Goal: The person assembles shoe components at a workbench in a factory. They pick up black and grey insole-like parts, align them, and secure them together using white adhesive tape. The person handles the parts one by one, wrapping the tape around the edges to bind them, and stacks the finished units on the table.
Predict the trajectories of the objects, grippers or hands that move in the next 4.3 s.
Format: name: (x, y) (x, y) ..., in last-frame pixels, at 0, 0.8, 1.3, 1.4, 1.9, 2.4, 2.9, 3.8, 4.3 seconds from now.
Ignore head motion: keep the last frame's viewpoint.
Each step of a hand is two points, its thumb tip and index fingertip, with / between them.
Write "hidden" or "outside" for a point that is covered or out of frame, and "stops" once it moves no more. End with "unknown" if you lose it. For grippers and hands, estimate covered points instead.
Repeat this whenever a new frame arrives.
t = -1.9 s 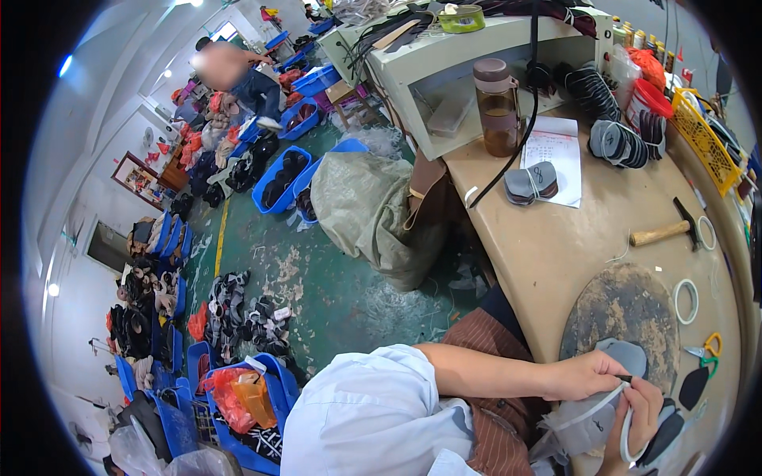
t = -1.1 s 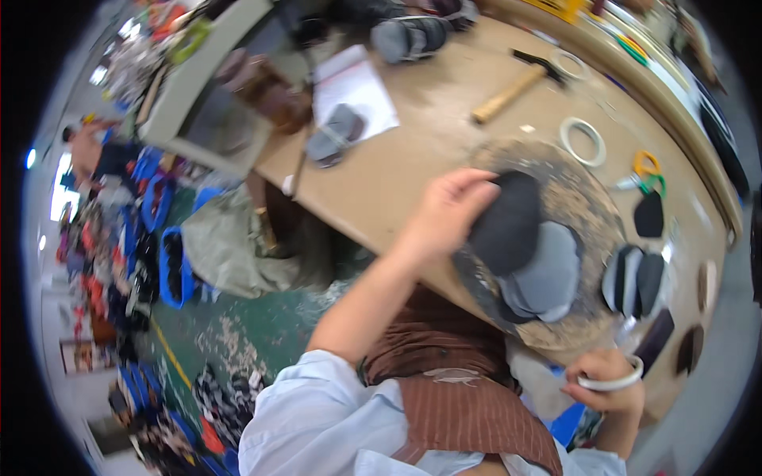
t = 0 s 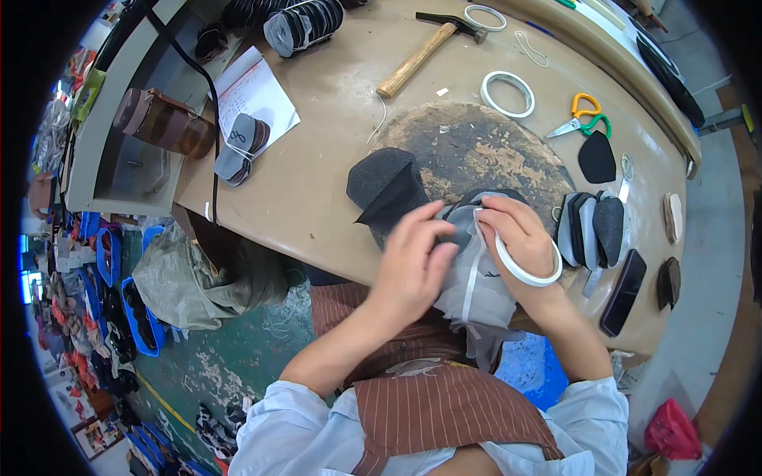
white tape roll: (529, 256) (528, 263) (527, 262) (527, 262) (525, 266) (525, 256) (507, 273) (592, 341) (524, 216)
bunch of translucent backing films: (477, 292) (478, 292) (477, 292) (477, 292) (476, 293) (475, 288) (460, 298) (504, 344) (504, 293)
stack of black shoe pieces: (388, 196) (388, 196) (390, 193) (390, 193) (513, 117) (531, 158) stops
stack of grey and black shoe pieces: (479, 217) (479, 217) (479, 217) (479, 217) (479, 217) (479, 217) (482, 226) (503, 228) (503, 228)
black shoe piece: (393, 202) (361, 179) (391, 192) (391, 192) (513, 119) (528, 160) (528, 160) hidden hidden
black shoe piece: hidden hidden hidden hidden hidden hidden (438, 223) (528, 154) (529, 151)
left hand: (451, 247)/(446, 232) (355, 160)/(351, 148) (396, 170)/(376, 144) (390, 171)/(362, 149) (508, 91)/(503, 85) (463, 227)/(457, 197) (433, 228)/(431, 224) (531, 124)/(530, 110) (491, 250)/(477, 242)

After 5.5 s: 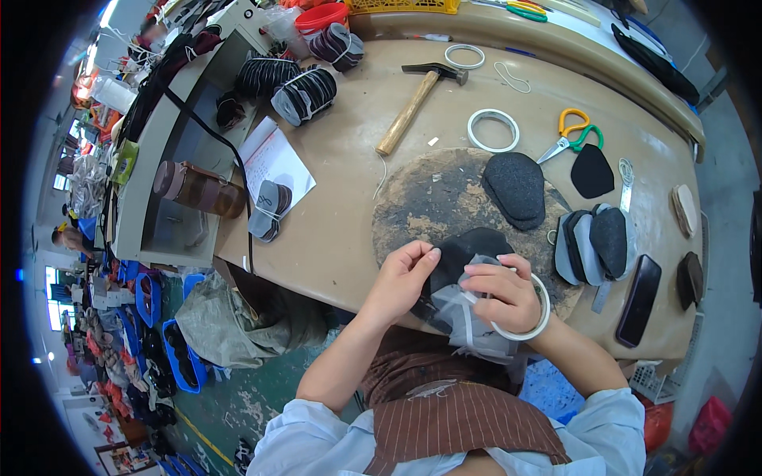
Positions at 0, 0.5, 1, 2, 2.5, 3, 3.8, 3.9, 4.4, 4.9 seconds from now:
white tape roll: (519, 307) (582, 373) (557, 344) (568, 352) (500, 250) (511, 302) (518, 321) (537, 332) (593, 361) (485, 271)
bunch of translucent backing films: (474, 324) (513, 369) (502, 368) (507, 369) (496, 322) (489, 337) (481, 334) (482, 339) (524, 375) (484, 331)
stack of grey and black shoe pieces: (464, 268) (472, 281) (472, 281) (472, 281) (472, 281) (467, 279) (476, 273) (478, 278) (468, 288) (468, 288)
black shoe piece: (458, 256) (518, 206) (514, 196) hidden hidden hidden hidden hidden hidden hidden
black shoe piece: hidden (478, 267) (473, 267) (518, 179) (513, 180) (513, 180) (513, 180) (513, 180) hidden hidden
black shoe piece: hidden hidden hidden hidden hidden hidden (470, 272) (475, 274) (518, 177) (511, 179)
left hand: (441, 253)/(444, 259) (525, 191)/(514, 183) (469, 255)/(451, 230) (514, 175)/(496, 142) (477, 294)/(464, 294) (458, 306)/(444, 285) (461, 286)/(460, 272) (457, 280)/(455, 267) (503, 164)/(493, 141) (462, 311)/(453, 306)
right hand: (475, 299)/(476, 302) (540, 397)/(548, 387) (514, 368)/(523, 356) (527, 375)/(528, 365) (457, 251)/(453, 242) (470, 289)/(468, 280) (476, 320)/(482, 318) (493, 338)/(503, 335) (553, 377)/(551, 368) (449, 270)/(442, 260)

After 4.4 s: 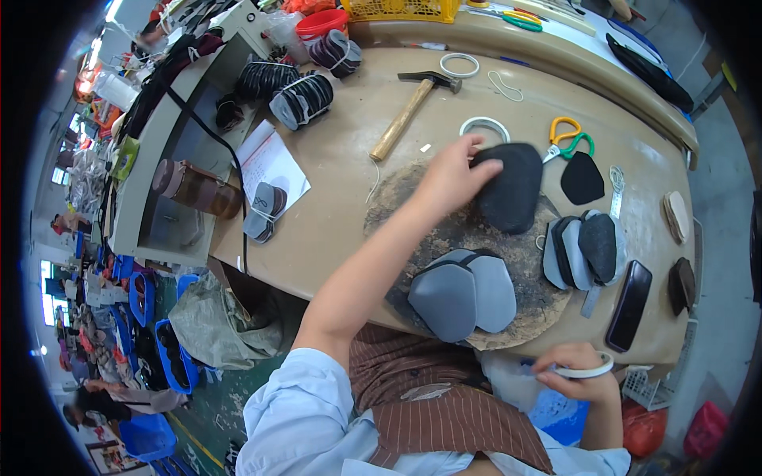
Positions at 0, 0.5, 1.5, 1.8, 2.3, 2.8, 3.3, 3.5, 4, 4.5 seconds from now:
white tape roll: (581, 365) (475, 275) (493, 313) (507, 309) (526, 340) (567, 381) (536, 271) (523, 298) (530, 318) (516, 289)
bunch of translucent backing films: (512, 378) (473, 334) (465, 348) (466, 332) (473, 358) (496, 376) (508, 341) (498, 341) (498, 349) (489, 337)
stack of grey and black shoe pieces: (462, 295) (462, 295) (462, 295) (462, 295) (462, 295) (462, 295) (462, 295) (462, 295) (468, 278) (461, 283)
black shoe piece: hidden hidden hidden (448, 284) (450, 283) (506, 191) stops
left hand: (495, 173)/(487, 150) (452, 313)/(443, 309) (444, 283)/(449, 289) (444, 279)/(445, 286) (440, 284)/(438, 271) (512, 166)/(511, 154) (500, 321)/(486, 316) (485, 311)/(472, 295) (472, 277)/(475, 268) (465, 279)/(474, 268)
right hand: (541, 380)/(538, 371) (440, 273)/(434, 263) (458, 301)/(447, 296) (465, 299)/(463, 294) (481, 349)/(487, 344) (528, 401)/(525, 393) (497, 266)/(495, 259) (490, 277)/(491, 272) (491, 314)/(497, 312) (478, 274)/(475, 266)

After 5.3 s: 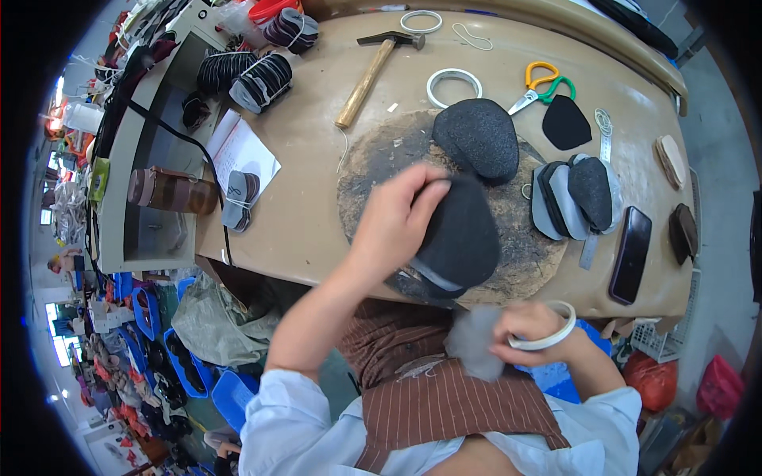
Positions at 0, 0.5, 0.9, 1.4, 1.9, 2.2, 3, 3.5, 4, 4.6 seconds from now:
white tape roll: (543, 327) (560, 281) (485, 248) (493, 276) (571, 340) (549, 268) (544, 290) (593, 326) (580, 328) (579, 330)
bunch of translucent backing films: (476, 342) (494, 322) (475, 305) (467, 302) (503, 339) (518, 330) (510, 332) (533, 337) (527, 336) (526, 334)
stack of black shoe pieces: (476, 140) (476, 140) (476, 140) (476, 140) (476, 140) (476, 140) (476, 140) (468, 146) (479, 158) (483, 136)
stack of grey and black shoe pieces: (436, 269) (436, 269) (436, 269) (438, 252) (445, 241) (451, 241) (464, 269) (478, 138) hidden hidden
black shoe piece: (457, 232) (472, 130) (472, 130) (472, 130) (472, 130) (472, 130) (472, 130) hidden hidden hidden
left hand: (445, 184)/(446, 179) (489, 279)/(489, 256) (452, 286)/(441, 263) (437, 228)/(430, 221) (429, 215)/(426, 207) (418, 229)/(420, 217) (456, 263)/(450, 238) (479, 139)/(438, 109) (477, 157)/(455, 120) (474, 135)/(448, 91)
right hand: (495, 346)/(498, 340) (507, 274)/(496, 259) (444, 229)/(443, 220) (454, 256)/(450, 244) (523, 363)/(539, 356) (499, 273)/(516, 271) (498, 300)/(511, 297) (560, 302)/(571, 305) (550, 300)/(560, 309) (550, 302)/(560, 311)

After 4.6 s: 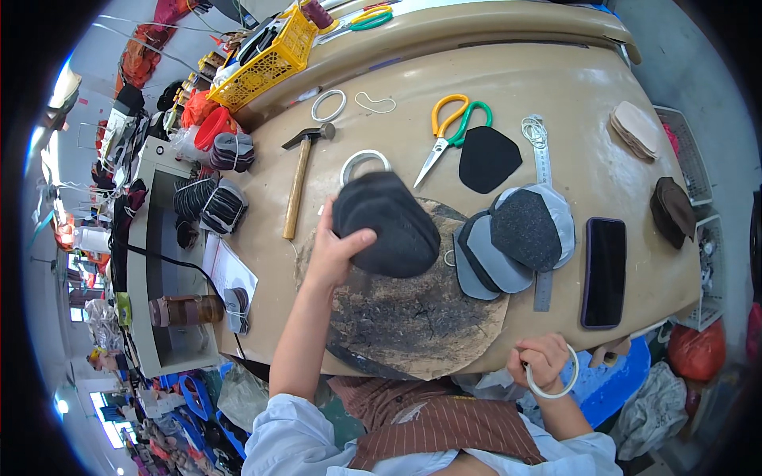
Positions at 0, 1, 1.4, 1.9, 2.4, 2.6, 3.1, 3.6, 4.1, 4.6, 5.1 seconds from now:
white tape roll: (551, 371) (551, 369) (563, 362) (560, 340) (665, 242) (646, 238) (579, 217) (523, 315) (559, 373) (520, 286) (490, 334)
bunch of translucent backing films: (491, 386) (498, 389) (496, 386) (491, 388) (591, 302) (589, 296) (560, 295) (509, 374) (493, 398) (500, 354) (454, 356)
stack of black shoe pieces: (386, 225) (404, 108) stops
fanned stack of grey and black shoe pieces: (514, 240) (514, 240) (514, 240) (514, 240) (514, 240) (514, 240) (504, 243) (441, 323) (425, 344) stops
single black piece with grey backing: (489, 159) (482, 159) (423, 285) (468, 336) (613, 201) (631, 199) (634, 205) stops
black shoe piece: (525, 230) (525, 230) (525, 230) (525, 230) (525, 230) (525, 230) (511, 234) (442, 320) (396, 303) (361, 264) (361, 264)
left hand: (374, 230)/(353, 185) (460, 156)/(462, 143) (389, 265)/(396, 252) (442, 328)/(452, 313) (411, 320)/(414, 303) (393, 317)/(402, 296) (477, 233)/(480, 232) (442, 301)/(420, 262) (384, 286)/(373, 263) (486, 336)/(476, 327) (417, 322)/(409, 306)
right hand: (516, 349)/(525, 358) (517, 343)/(524, 353) (527, 335)/(537, 343) (506, 341)/(526, 340) (627, 220)/(640, 227) (601, 219)/(619, 223) (527, 233)/(548, 228) (471, 325)/(489, 315) (507, 387)/(510, 378) (472, 281)/(468, 269) (449, 313)/(452, 310)

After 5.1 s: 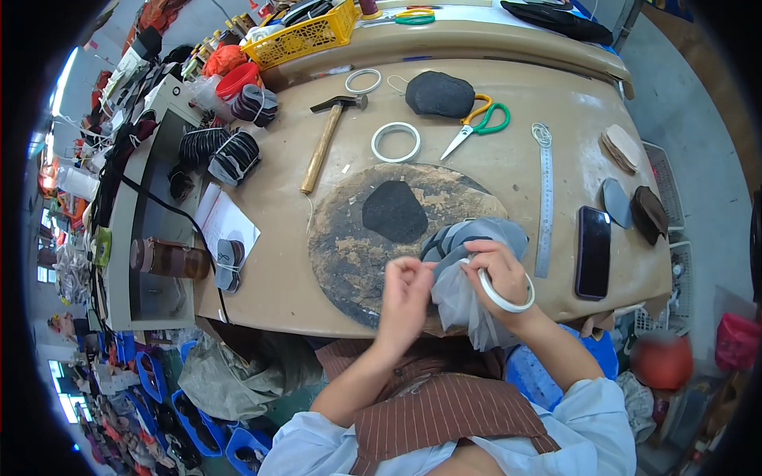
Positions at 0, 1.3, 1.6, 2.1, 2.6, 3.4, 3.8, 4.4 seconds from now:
white tape roll: (506, 288) (517, 299) (541, 310) (538, 313) (542, 311) (536, 314) (563, 325) (517, 286)
bunch of translucent backing films: (472, 309) (460, 306) (490, 339) (490, 338) (490, 337) (489, 342) (494, 339) (487, 318)
black shoe piece: hidden (411, 240) (394, 215) (425, 183) (430, 174) (429, 175) stops
left hand: (438, 275)/(429, 262) (395, 214)/(398, 214) (374, 192)/(368, 187) (413, 162)/(407, 156) (451, 198)/(443, 184) (453, 208)/(447, 205) (459, 313)/(465, 307) (479, 287)/(463, 276)
right hand: (468, 269)/(474, 263) (466, 315)/(478, 312) (492, 328)/(506, 323) (490, 326)/(502, 319) (495, 324)/(505, 321) (489, 329)/(502, 323) (514, 339)/(514, 330) (482, 261)/(484, 256)

